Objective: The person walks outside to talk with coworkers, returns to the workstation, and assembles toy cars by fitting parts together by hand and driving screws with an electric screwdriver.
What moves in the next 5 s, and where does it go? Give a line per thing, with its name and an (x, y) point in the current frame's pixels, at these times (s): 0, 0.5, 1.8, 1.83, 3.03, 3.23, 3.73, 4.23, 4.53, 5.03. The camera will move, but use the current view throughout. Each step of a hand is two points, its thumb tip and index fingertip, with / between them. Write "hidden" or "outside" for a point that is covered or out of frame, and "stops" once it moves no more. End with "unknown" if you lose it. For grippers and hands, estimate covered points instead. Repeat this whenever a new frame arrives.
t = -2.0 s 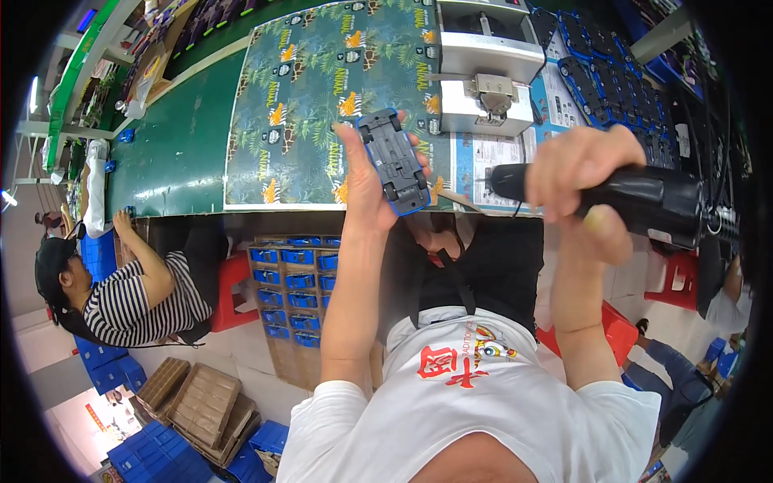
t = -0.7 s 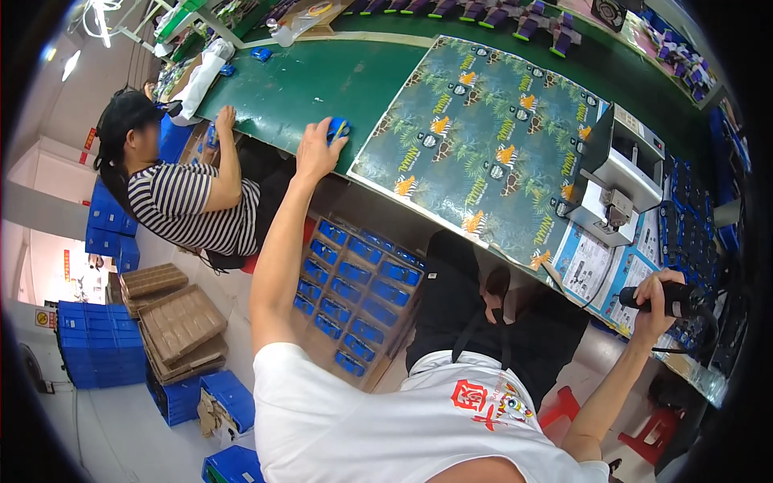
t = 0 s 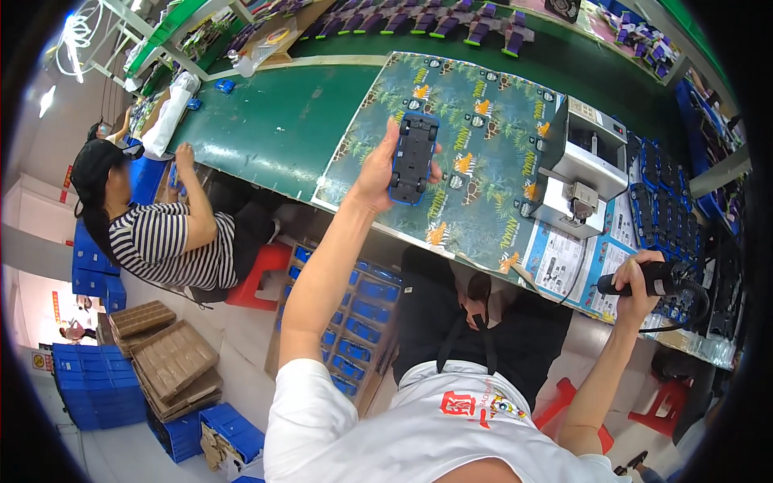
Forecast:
black electric screwdriver: (644, 280) (647, 281) (577, 266) (570, 263) (636, 280) (633, 282) (627, 278) (640, 286) (648, 297) (682, 344)
blue toy car: (413, 158) (417, 184) (454, 280) (449, 279) (436, 199) (438, 205) (294, 156) (219, 139) stops
left hand: (389, 124)/(434, 130) (391, 139)/(444, 160) (501, 251)/(503, 241) (497, 251)/(499, 241) (466, 247)/(481, 190) (482, 247)/(467, 184) (367, 170)/(324, 144) (307, 160)/(277, 157) (309, 167)/(288, 165) (554, 310)/(563, 297)
right hand: (632, 263)/(639, 260) (638, 265)/(643, 261) (593, 273)/(595, 253) (580, 278)/(585, 255) (645, 285)/(642, 267) (639, 276)/(637, 262) (639, 277)/(637, 263) (647, 285)/(648, 274) (654, 296)/(656, 285) (669, 363)/(681, 340)

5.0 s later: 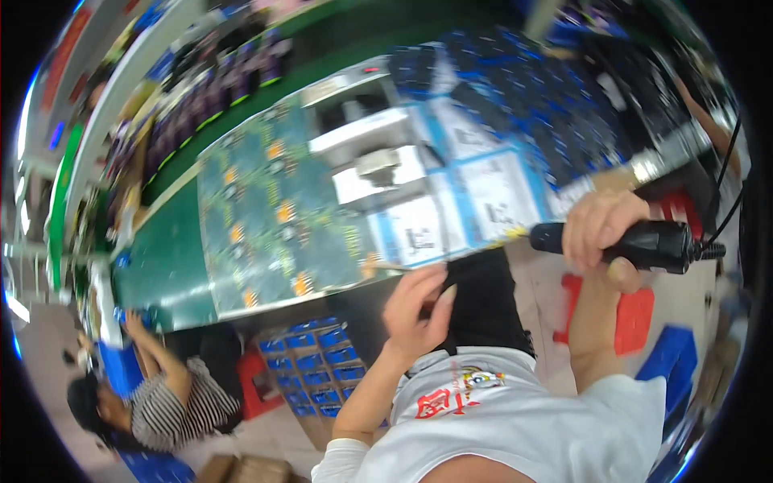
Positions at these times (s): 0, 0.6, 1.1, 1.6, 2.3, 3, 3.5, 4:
black electric screwdriver: (622, 243) (688, 280) (617, 209) (398, 137) (384, 198) (395, 218) (407, 214) (474, 178)
blue toy car: hidden (563, 166) (415, 272) (375, 255) (383, 256) (386, 263) (385, 249) (368, 250)
left hand: (447, 286)/(443, 270) (570, 161)/(541, 149) (414, 246)/(418, 237) (372, 232)/(376, 225) (382, 235)/(386, 225) (391, 241)/(391, 229) (393, 233)/(393, 222) (377, 255)/(366, 224)
right hand: (615, 279)/(616, 240) (665, 322)/(672, 278) (608, 199)/(594, 177) (336, 153)/(352, 149) (344, 199)/(354, 187) (348, 234)/(367, 221) (362, 226)/(379, 215) (436, 168)/(451, 155)

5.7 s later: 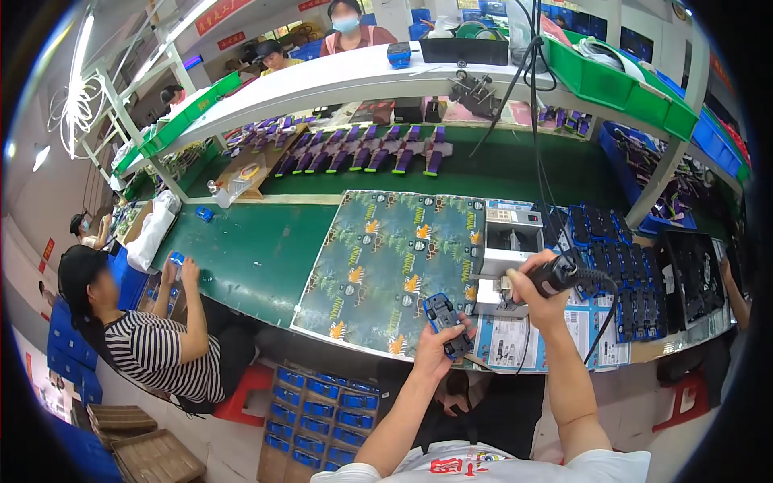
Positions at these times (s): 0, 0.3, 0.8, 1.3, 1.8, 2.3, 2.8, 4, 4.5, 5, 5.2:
black electric screwdriver: (546, 278) (548, 272) (548, 275) (538, 243) (537, 274) (539, 263) (538, 258) (551, 326) (549, 331) (553, 327) (555, 323)
right hand: (511, 275)/(523, 275) (515, 267)/(528, 265) (520, 268)/(530, 267) (509, 235)/(514, 241) (509, 262)/(517, 271) (516, 249)/(522, 258) (510, 248)/(516, 256) (546, 311)/(534, 310) (527, 327)/(527, 320) (530, 325)/(530, 319) (512, 330)/(522, 324)

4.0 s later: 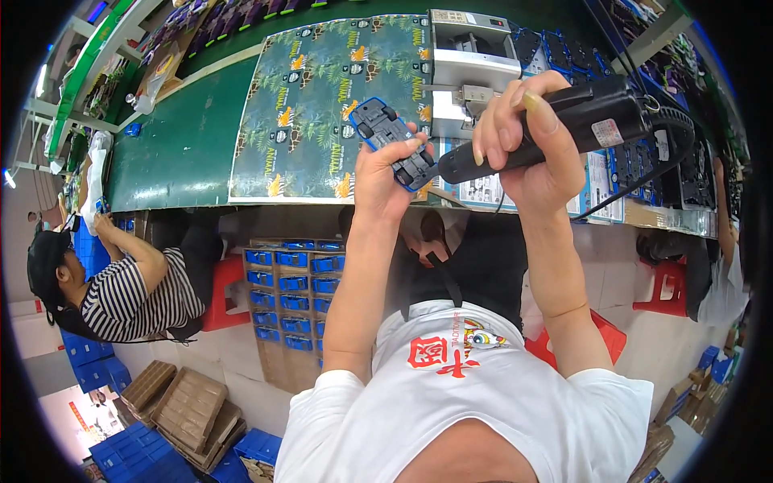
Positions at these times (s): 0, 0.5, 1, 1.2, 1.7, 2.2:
black electric screwdriver: (550, 130) (551, 135) (557, 128) (556, 127) (527, 163) (537, 169)
blue toy car: (393, 145) (398, 146) (401, 144) (403, 137) (416, 146) (424, 150)
left hand: (413, 144)/(397, 119) (419, 147)/(402, 122) (423, 147)/(409, 119) (424, 142)/(418, 121) (432, 147)/(428, 131) (426, 133)/(431, 130)
right hand: (540, 105)/(520, 104) (514, 122)/(511, 115) (519, 119)/(517, 114) (489, 130)/(502, 125) (466, 187)/(488, 174) (480, 197)/(492, 176)

